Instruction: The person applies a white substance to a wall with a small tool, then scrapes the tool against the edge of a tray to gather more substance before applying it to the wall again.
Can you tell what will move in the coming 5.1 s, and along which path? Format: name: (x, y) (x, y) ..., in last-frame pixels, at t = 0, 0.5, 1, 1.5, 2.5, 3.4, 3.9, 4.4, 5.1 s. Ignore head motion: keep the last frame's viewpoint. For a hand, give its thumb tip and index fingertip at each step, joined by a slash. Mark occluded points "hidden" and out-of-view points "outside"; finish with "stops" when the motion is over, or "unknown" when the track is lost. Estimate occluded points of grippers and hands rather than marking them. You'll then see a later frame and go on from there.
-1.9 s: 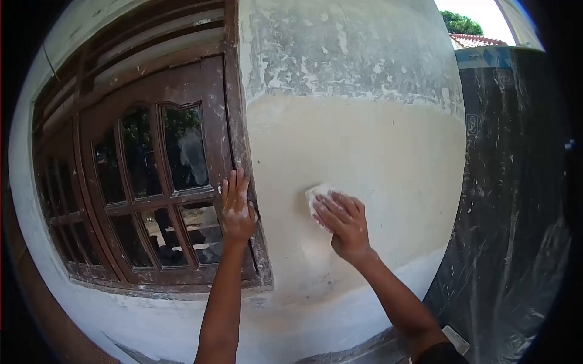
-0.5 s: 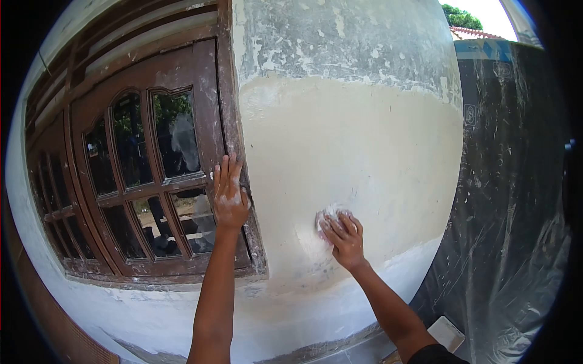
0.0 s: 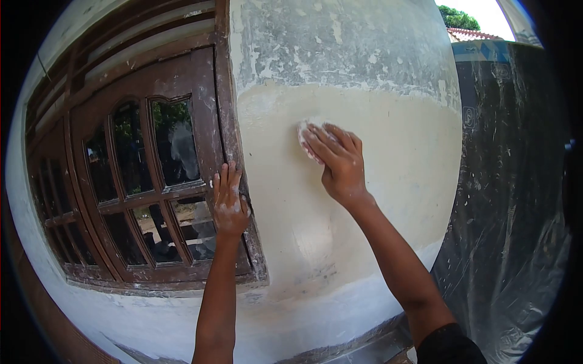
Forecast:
small plaster-coated scraper card: (312, 139) (338, 267) (289, 133) (314, 308) (331, 321) (333, 303) (311, 102) (341, 300) (327, 175)
left hand: (237, 192)/(237, 169) (238, 189)/(237, 169) (238, 193)/(237, 169) (237, 194)/(238, 171) (235, 192)/(238, 169) (241, 200)/(241, 176) (243, 202)/(241, 180) (252, 202)/(240, 182) (246, 203)/(241, 182)
right hand: (328, 156)/(308, 133) (340, 281)/(328, 269) (300, 150)/(278, 129) (318, 318)/(306, 312) (337, 326)/(325, 321) (337, 316)/(325, 307) (326, 113)/(307, 93) (346, 309)/(334, 304) (334, 193)/(318, 177)

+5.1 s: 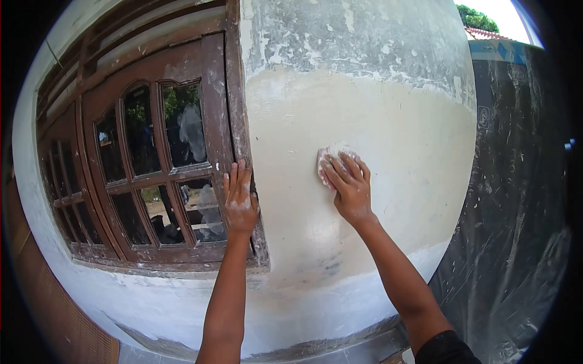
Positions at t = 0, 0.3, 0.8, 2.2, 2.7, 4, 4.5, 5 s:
small plaster-coated scraper card: (334, 164) (336, 148) (337, 228) (298, 130) (335, 254) (330, 99) (336, 265) (339, 258)
right hand: (341, 183)/(325, 165) (346, 167)/(330, 148) (340, 244)/(328, 230) (308, 145)/(289, 127) (344, 266)/(333, 254) (348, 114)/(328, 91) (339, 279)/(328, 267) (337, 273)/(337, 257)

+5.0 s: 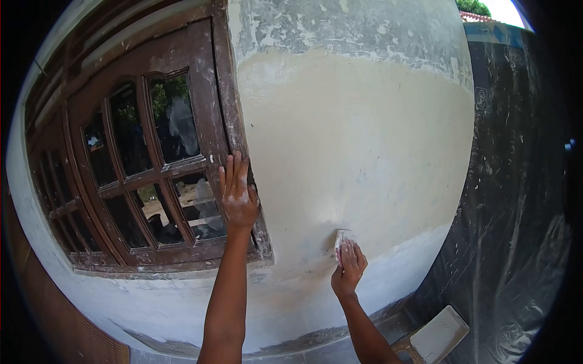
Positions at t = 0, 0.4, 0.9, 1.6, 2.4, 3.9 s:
small plaster-coated scraper card: (344, 246) (330, 257) (353, 293) (431, 335) outside outside
left hand: (245, 182)/(244, 158) (244, 183)/(244, 159) (268, 230)/(265, 209) (403, 344)/(403, 341) (418, 361)/(412, 362) (423, 354)/(414, 359)
right hand: (342, 261)/(342, 245) (323, 269)/(326, 254) (354, 299)/(355, 292) (434, 336)/(434, 333) outside/(445, 363) outside

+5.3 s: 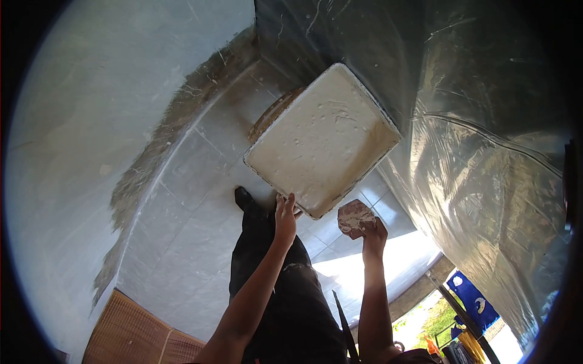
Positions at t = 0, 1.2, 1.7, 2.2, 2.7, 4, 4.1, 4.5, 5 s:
small plaster-coated scraper card: (355, 219) (337, 192) (320, 212) (324, 207) (324, 195) (359, 191) (364, 198) (361, 199) (339, 195)
right hand: (363, 222)/(362, 220) (344, 191)/(338, 185) (330, 209)/(323, 211) (334, 204)/(325, 207) (328, 193)/(322, 191) (364, 189)/(359, 182) (372, 199)/(369, 190) (367, 200)/(365, 192) (346, 191)/(342, 182)

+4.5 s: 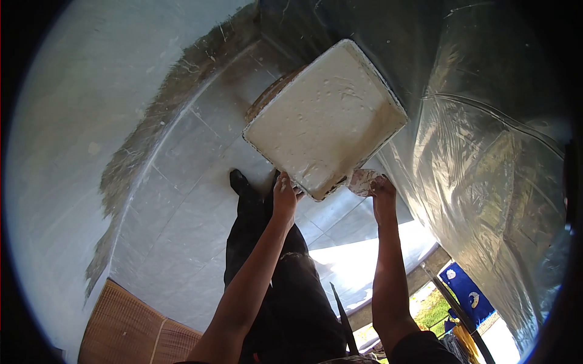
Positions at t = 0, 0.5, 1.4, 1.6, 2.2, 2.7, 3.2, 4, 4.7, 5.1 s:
small plaster-coated scraper card: (364, 182) (344, 176) (325, 189) (328, 179) (336, 177) (346, 187) hidden hidden hidden hidden
left hand: (283, 171)/(294, 171) (283, 172)/(292, 170) (283, 172)/(293, 170) (284, 172)/(293, 170) (285, 171)/(291, 168) (251, 177)/(259, 167) unknown
right hand: (371, 183)/(369, 175) (351, 172)/(347, 162) (333, 184)/(326, 185) (336, 177)/(325, 176) (340, 174)/(334, 171) (359, 191)/(353, 170) unknown

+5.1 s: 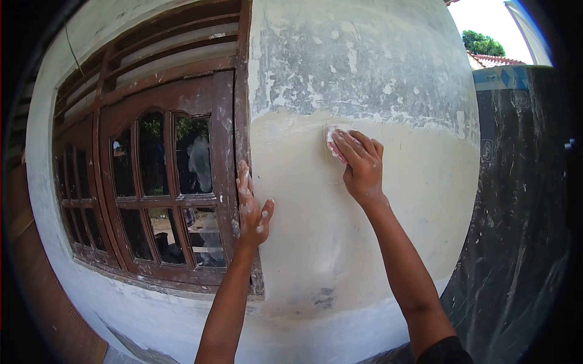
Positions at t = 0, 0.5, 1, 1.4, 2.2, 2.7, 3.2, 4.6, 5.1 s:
small plaster-coated scraper card: (340, 144) (342, 261) (351, 177) (352, 255) (349, 261) (329, 207) (350, 187) (349, 293) (354, 132)
right hand: (351, 156)/(337, 136) (345, 271)/(335, 261) (354, 190)/(345, 173) (354, 270)/(347, 255) (350, 275)/(342, 262) (335, 222)/(320, 205) (356, 201)/(345, 184) (351, 304)/(341, 293) (366, 150)/(352, 127)

